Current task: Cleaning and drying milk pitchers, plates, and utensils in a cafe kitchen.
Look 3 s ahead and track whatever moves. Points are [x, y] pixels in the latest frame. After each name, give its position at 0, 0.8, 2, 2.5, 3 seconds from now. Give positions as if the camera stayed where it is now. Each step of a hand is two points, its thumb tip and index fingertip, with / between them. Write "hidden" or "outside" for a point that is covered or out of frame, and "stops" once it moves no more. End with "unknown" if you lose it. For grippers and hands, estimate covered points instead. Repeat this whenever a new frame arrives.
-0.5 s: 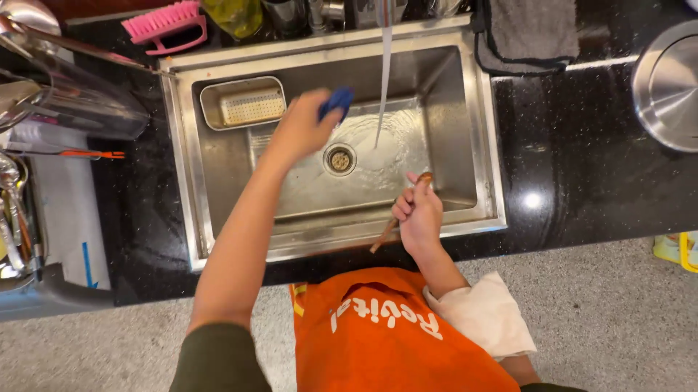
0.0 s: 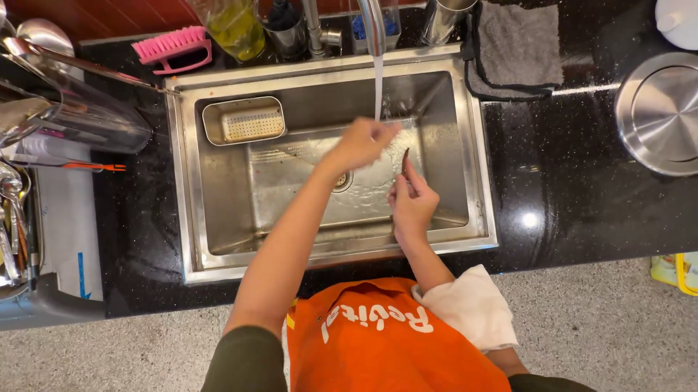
small wooden spoon: [404, 180] [374, 139] [378, 110] [366, 142] [380, 159]
left hand: [396, 124]/[386, 137] [377, 101]/[383, 89] [382, 97]/[388, 83] [371, 104]/[377, 93] [379, 141]/[376, 118]
right hand: [396, 177]/[401, 158] [374, 188]/[395, 161] [377, 189]/[382, 171] [374, 184]/[390, 162] [390, 182]/[376, 179]

